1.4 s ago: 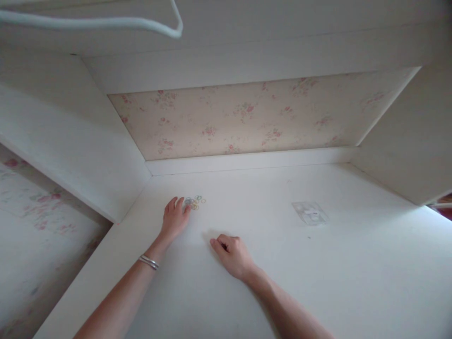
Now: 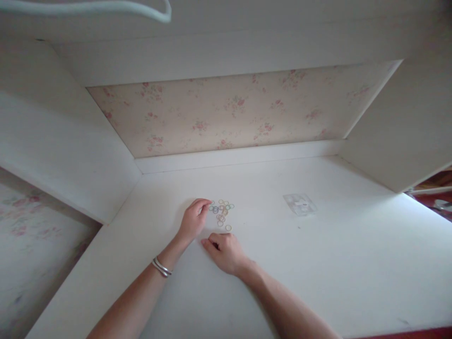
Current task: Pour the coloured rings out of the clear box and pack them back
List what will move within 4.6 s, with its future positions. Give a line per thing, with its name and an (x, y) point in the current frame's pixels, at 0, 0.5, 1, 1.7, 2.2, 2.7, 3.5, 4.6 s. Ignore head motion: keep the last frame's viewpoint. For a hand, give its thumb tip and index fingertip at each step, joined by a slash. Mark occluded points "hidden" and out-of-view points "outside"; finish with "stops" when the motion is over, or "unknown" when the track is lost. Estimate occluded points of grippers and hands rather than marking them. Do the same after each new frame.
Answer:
small pink ring: hidden hidden hidden hidden hidden hidden (218, 219) (211, 245)
left hand: (208, 206)/(213, 204) (217, 227)/(223, 224) (207, 225)/(212, 224) (200, 230)/(202, 233) (206, 230)/(209, 226) (209, 227)/(211, 229) (209, 250)/(212, 253) (200, 231)/(204, 231)
right hand: (206, 240)/(211, 253) (215, 241)/(226, 255) (227, 218)/(224, 222) (247, 212)/(242, 218) (244, 209)/(239, 214) (239, 211)/(236, 215) (218, 227)/(216, 221) (211, 247)/(211, 249)

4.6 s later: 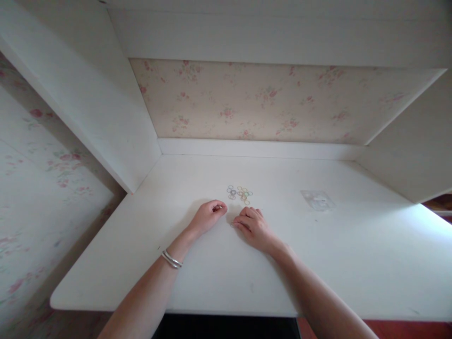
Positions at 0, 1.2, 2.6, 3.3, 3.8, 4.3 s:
left hand: (226, 208)/(228, 209) (228, 209)/(229, 210) (234, 198)/(233, 199) (234, 218)/(234, 220) (231, 216)/(233, 218) (225, 210)/(228, 212)
right hand: (236, 223)/(234, 225) (238, 224)/(233, 226) (257, 202)/(252, 202) (250, 206)/(246, 206) (246, 210)/(242, 212) (233, 203)/(228, 200)

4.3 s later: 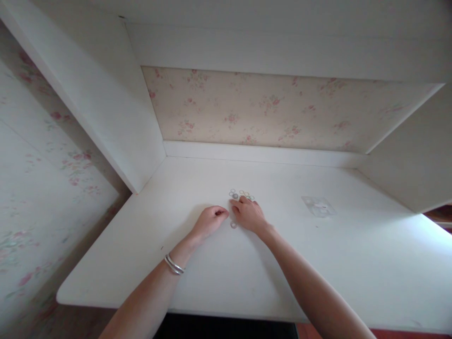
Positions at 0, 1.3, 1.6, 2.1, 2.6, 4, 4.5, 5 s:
small orange ring: hidden (249, 207) (250, 212) (245, 220) (241, 225) stops
left hand: (228, 213)/(231, 215) (231, 214)/(233, 217) (231, 214)/(233, 217) (231, 215)/(233, 217) (232, 215)/(233, 217) (245, 200)/(245, 201) (247, 214)/(247, 217) (246, 226)/(244, 229)
right hand: (235, 206)/(231, 203) (252, 215)/(248, 210) (253, 215)/(250, 214) (250, 222)/(245, 223) (247, 225)/(244, 228) (261, 209)/(257, 211) stops

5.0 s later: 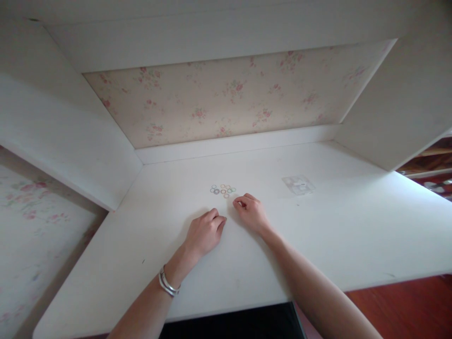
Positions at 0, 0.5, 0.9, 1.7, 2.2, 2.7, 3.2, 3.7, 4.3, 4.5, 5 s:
left hand: (224, 222)/(225, 224) (223, 223)/(225, 225) (217, 216)/(220, 219) (203, 208)/(207, 209) (207, 208)/(211, 210) (229, 202)/(231, 205) (213, 213)/(214, 215) (214, 221)/(216, 223) (202, 213)/(204, 213) stops
right hand: (237, 202)/(234, 204) (234, 205)/(230, 201) (229, 202)/(226, 200) (219, 221)/(215, 223) (233, 203)/(230, 204) (240, 198)/(237, 200) (238, 199)/(235, 201) (238, 201)/(234, 202) (226, 194)/(224, 194) stops

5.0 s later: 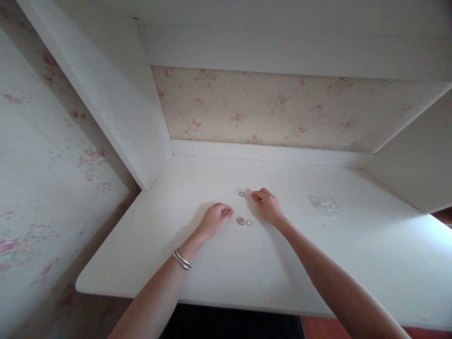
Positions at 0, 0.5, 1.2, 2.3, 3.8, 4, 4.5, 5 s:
small yellow ring: (251, 195) (250, 221) (249, 221) (255, 221) hidden hidden hidden hidden
small yellow ring: hidden hidden hidden hidden hidden (258, 192) (252, 192) (249, 187)
left hand: (232, 210)/(233, 212) (233, 211)/(233, 212) (234, 211)/(234, 212) (251, 191)/(250, 192) (246, 206)/(245, 208) (235, 205)/(234, 206) (229, 207)/(229, 209) (228, 208)/(228, 210)
right hand: (254, 196)/(250, 197) (256, 222)/(251, 224) (254, 225)/(248, 224) (272, 215)/(265, 216) (272, 214)/(265, 215) (269, 207)/(264, 209) (254, 192)/(253, 193) (252, 188)/(249, 190)

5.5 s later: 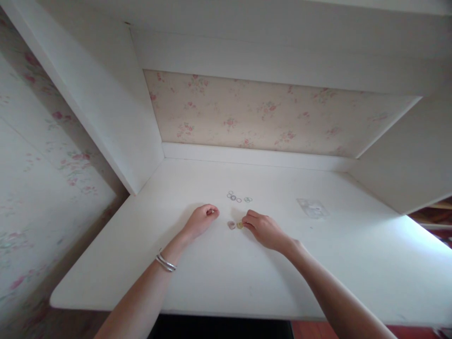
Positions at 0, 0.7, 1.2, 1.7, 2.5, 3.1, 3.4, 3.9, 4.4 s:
small green ring: hidden (250, 199) (251, 201) (252, 215) (251, 225) (251, 225) (251, 225) hidden hidden
left hand: (219, 211)/(220, 213) (220, 211)/(219, 214) (220, 210)/(219, 212) (220, 211)/(220, 213) (243, 207)/(243, 208) (252, 200)/(251, 203) (254, 214)/(253, 217) (254, 225)/(252, 229) (253, 226)/(252, 230)
right hand: (247, 223)/(243, 227) (254, 213)/(250, 215) (253, 202)/(251, 206) (257, 216)/(252, 217) (261, 221)/(254, 224) (268, 217)/(262, 219) stops

